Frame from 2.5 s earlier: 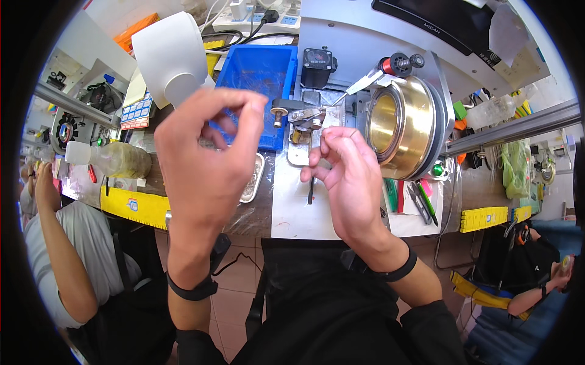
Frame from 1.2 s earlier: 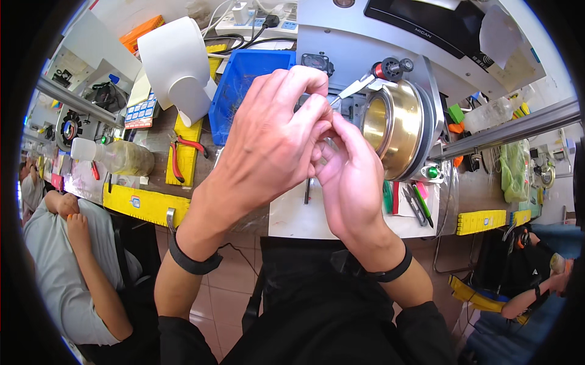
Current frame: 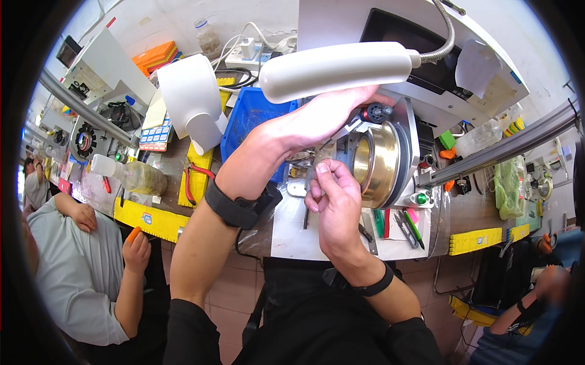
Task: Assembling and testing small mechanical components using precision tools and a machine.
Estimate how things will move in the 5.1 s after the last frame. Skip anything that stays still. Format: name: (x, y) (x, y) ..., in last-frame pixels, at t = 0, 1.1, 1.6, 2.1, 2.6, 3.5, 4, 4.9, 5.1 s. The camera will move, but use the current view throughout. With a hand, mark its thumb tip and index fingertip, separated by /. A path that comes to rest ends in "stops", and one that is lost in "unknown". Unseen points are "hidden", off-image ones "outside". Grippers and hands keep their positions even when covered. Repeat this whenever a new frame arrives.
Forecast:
left hand: (375, 74)/(393, 105) (361, 81)/(377, 106) (377, 84)/(380, 107) (388, 80)/(381, 115) (364, 68)/(381, 96) (378, 73)/(377, 99) (308, 142)/(319, 133) (310, 167)/(315, 163) (309, 170)/(314, 164)
right hand: (322, 163)/(315, 167) (314, 186)/(313, 188) (315, 179)/(313, 181) (316, 174)/(314, 177) (315, 178)/(314, 180) (318, 171)/(312, 175) (319, 136)/(318, 135) (322, 239)/(320, 229) (358, 242)/(340, 221)

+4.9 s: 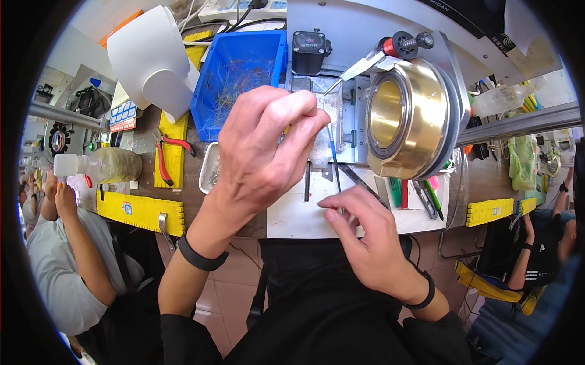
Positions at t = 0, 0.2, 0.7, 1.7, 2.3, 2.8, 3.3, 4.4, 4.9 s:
thin blue-handled brush: (335, 166) (335, 166) (335, 166) (348, 162) (348, 167) (355, 177) (378, 169) (344, 174) (339, 173)
left hand: (312, 124)/(319, 117) (311, 127)/(318, 119) (303, 130)/(321, 123) (302, 132)/(316, 127) (302, 137)/(316, 125) (303, 138)/(318, 127) (304, 137)/(316, 126) (305, 134)/(315, 125) (308, 126)/(311, 126)
right hand: (331, 216)/(328, 203) (373, 215)/(352, 190) (358, 208)/(334, 177) (350, 187)/(350, 158) (355, 192)/(349, 170) (363, 211)/(358, 188) (397, 217)/(388, 196) (363, 200)/(349, 179) (443, 192)/(453, 168)

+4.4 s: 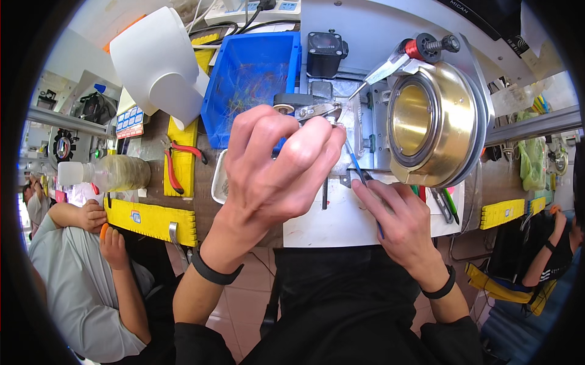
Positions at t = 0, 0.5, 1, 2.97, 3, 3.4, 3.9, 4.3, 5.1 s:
left hand: (322, 141)/(333, 132) (325, 133)/(329, 132) (321, 135)/(331, 135) (298, 106)/(315, 83) (297, 109)/(320, 83) (287, 124)/(334, 100) (281, 136)/(334, 103) (277, 144)/(332, 104) (272, 143)/(334, 105)
right hand: (379, 207)/(365, 185) (457, 195)/(467, 170) (458, 195)/(469, 173) (453, 199)/(461, 182) stops

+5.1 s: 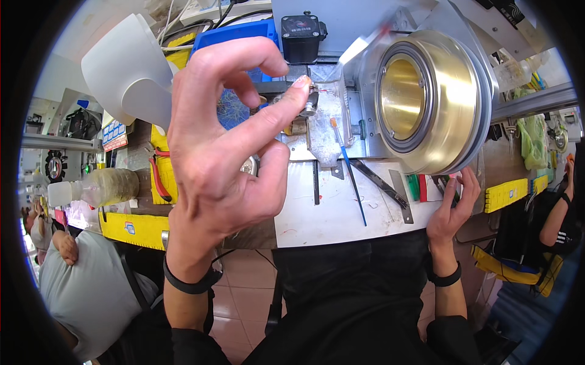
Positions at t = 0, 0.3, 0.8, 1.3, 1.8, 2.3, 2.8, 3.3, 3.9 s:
left hand: (247, 138)/(311, 88) (246, 139)/(313, 88) (239, 149)/(299, 91) (246, 143)/(302, 90) (260, 105)/(257, 98) (269, 100)/(263, 99) (275, 91)/(267, 92) (228, 100)/(221, 101) (310, 139)/(287, 129)

